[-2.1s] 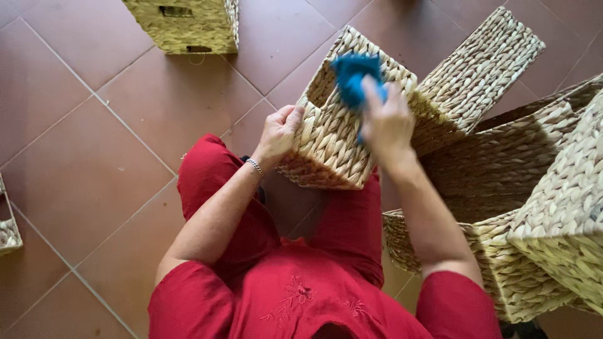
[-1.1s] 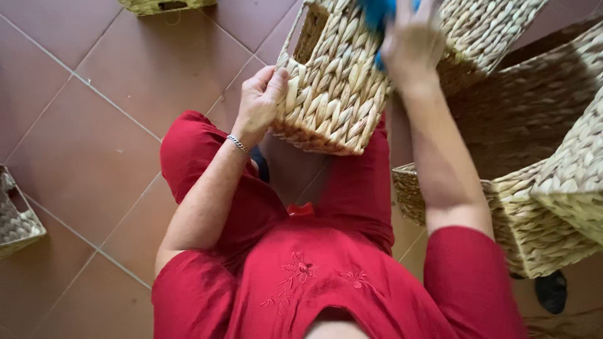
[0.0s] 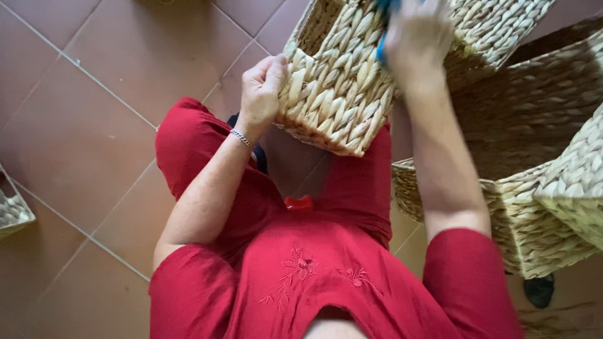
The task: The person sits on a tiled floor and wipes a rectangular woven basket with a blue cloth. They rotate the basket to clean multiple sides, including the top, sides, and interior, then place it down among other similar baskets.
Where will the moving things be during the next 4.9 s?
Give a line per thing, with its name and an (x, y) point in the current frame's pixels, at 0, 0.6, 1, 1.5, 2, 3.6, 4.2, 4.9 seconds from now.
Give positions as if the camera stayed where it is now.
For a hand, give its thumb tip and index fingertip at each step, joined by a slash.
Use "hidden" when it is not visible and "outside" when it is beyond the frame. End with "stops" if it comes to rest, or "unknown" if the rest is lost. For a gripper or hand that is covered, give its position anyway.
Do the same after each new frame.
rectangular woven basket: (341, 71) (336, 78) (340, 76) (262, 111) (255, 126) (291, 125) (296, 121) (292, 120)
blue cloth: (384, 14) (381, 38) (363, 50) (338, 66) (343, 88) (323, 89) (311, 93) (297, 97)
left hand: (280, 59)/(288, 73) (279, 59)/(291, 70) (264, 69)/(274, 71) (198, 58)/(208, 52) (195, 69)/(196, 88) (228, 137)/(232, 147) (226, 128)/(232, 145) (224, 124)/(227, 129)
right hand: (396, 22)/outside (394, 49)/(396, 34) unknown

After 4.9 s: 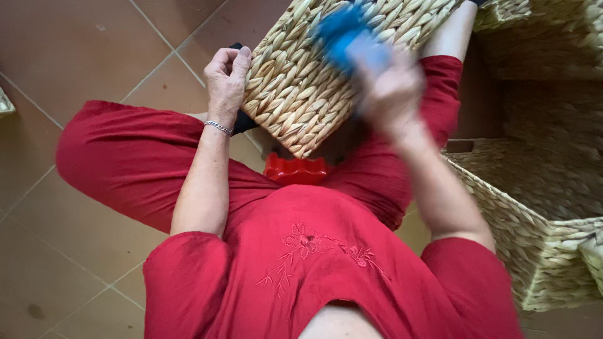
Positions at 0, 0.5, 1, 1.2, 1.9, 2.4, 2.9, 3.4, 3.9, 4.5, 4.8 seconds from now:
rectangular woven basket: (330, 64) (350, 53) (343, 54) (352, 45) (363, 4) (359, 6) (367, 13) (362, 34) (365, 16) (360, 17) (374, 4)
blue cloth: (347, 40) (327, 66) outside outside outside outside (318, 57) outside (316, 43) outside (276, 105)
left hand: (246, 49)/(248, 56) (291, 224)/(310, 224) outside outside/(266, 334) (240, 127)/(253, 112) (265, 23)/(264, 31) (271, 33)/(270, 44) (288, 51)/(290, 57) (269, 39)/(270, 60) (270, 33)/(272, 54) (268, 41)/(268, 64)
right hand: (378, 65)/(364, 43) (339, 105)/(332, 80) outside outside (352, 32)/(334, 3) outside (347, 82)/(332, 57) outside (345, 66)/(330, 44) (374, 5)/outside (298, 131)/(284, 112)

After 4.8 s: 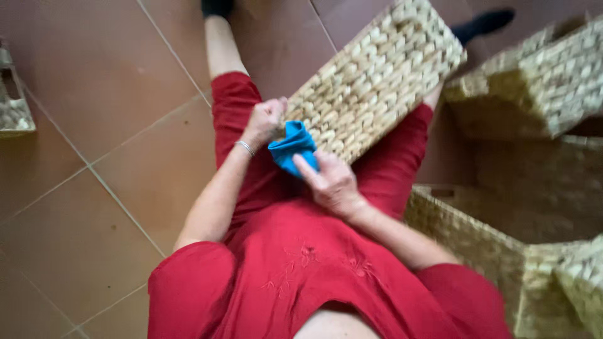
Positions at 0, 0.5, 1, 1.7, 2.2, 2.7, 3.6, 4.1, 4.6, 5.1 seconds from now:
rectangular woven basket: (372, 80) (354, 106) (345, 118) (356, 112) (351, 114) (354, 110) (350, 111) (351, 110) (342, 117) (294, 107)
blue cloth: (293, 148) (449, 73) (355, 133) (303, 108) (370, 67) (363, 69) (355, 109) (350, 133) (355, 111) (360, 89)
left hand: (286, 98)/(283, 116) (276, 106)/(278, 120) (271, 114)/(271, 129) (259, 100)/(272, 122) (281, 113)/(280, 130) (279, 106)/(277, 126) (272, 108)/(274, 123) (271, 110)/(272, 125) (261, 134)/(261, 145) (209, 84)/(231, 83)
right hand: (309, 171)/(300, 154) (451, 60)/(476, 43) (371, 154)/(365, 139) (317, 134)/(311, 114) (385, 64)/(385, 46) (373, 81)/(369, 57) unknown

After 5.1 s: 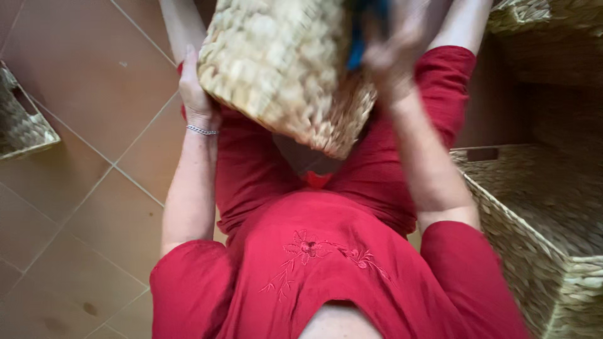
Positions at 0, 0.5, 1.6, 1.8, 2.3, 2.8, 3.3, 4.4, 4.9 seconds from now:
rectangular woven basket: (287, 66) (283, 67) (273, 71) (277, 78) (278, 76) (285, 72) (279, 68) (274, 50) (283, 36)
blue cloth: (366, 28) (361, 50) (217, 122) (234, 101) outside outside (386, 4) (312, 46) outside
left hand: (190, 54)/(214, 46) (172, 76)/(197, 58) (172, 122)/(187, 100) (178, 129)/(195, 109) (180, 122)/(193, 101) (191, 121)/(204, 103) (187, 115)/(202, 96) (186, 98)/(200, 81) (199, 70)/(215, 75)
right hand: (357, 33)/(368, 6) (360, 78)/(368, 40) (262, 144)/(238, 122) (276, 120)/(250, 97) (367, 16)/outside (288, 8)/outside (387, 25)/outside (331, 78)/(322, 52) (353, 23)/outside

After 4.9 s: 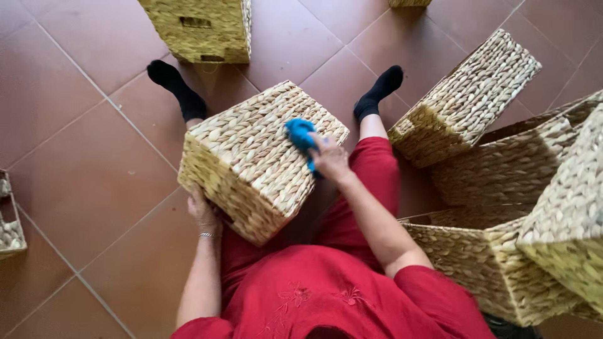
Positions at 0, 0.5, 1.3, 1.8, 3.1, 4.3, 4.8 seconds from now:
rectangular woven basket: (259, 160) (260, 156) (255, 168) (251, 167) (280, 122) (242, 126) (242, 134)
blue cloth: (302, 137) (267, 154) (338, 121) (253, 163) (366, 93) (214, 110) (321, 92)
left hand: (193, 182)/(203, 188) (197, 177)/(202, 173) (192, 195)/(190, 192) (229, 236)/(219, 226) (294, 164)/(274, 172) (217, 191)/(218, 189) (209, 200)/(208, 201)
right hand: (307, 150)/(307, 132) (282, 170)/(274, 152) (331, 125)/(339, 112) (274, 178)/(264, 161) (362, 112)/(371, 99) (243, 130)/(232, 107) (316, 100)/(322, 89)

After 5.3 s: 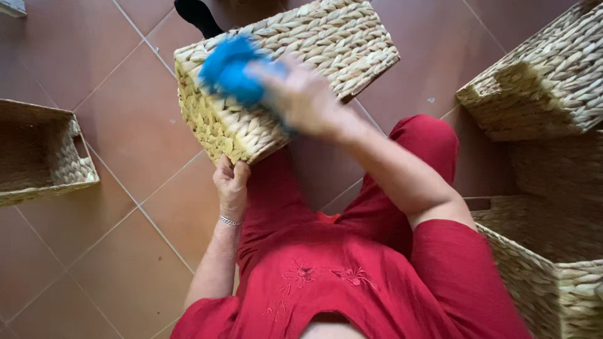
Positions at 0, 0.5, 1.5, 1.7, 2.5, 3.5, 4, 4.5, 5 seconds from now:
rectangular woven basket: (283, 80) (277, 76) (275, 72) (280, 70) (267, 76) (269, 67) (318, 28) outside outside
blue cloth: (236, 71) (389, 17) (392, 20) (319, 30) (368, 27) (379, 42) (406, 49) (534, 53) (572, 21)
left hand: (242, 159)/(241, 150) (240, 149)/(242, 143) (241, 143)/(243, 138) (241, 142)/(242, 144) (240, 139)/(243, 139) (256, 124)/(251, 134) (325, 63)/(303, 79) (484, 33)/(460, 31) (471, 15)/(468, 13)
right hand: (267, 89)/(254, 60) (383, 32)/(396, 17) (384, 35)/(394, 18) (327, 62)/(323, 36) (369, 48)/(376, 23) (372, 66)/(390, 45) (401, 61)/(425, 38) (541, 48)/(553, 37) (556, 39)/(599, 26)

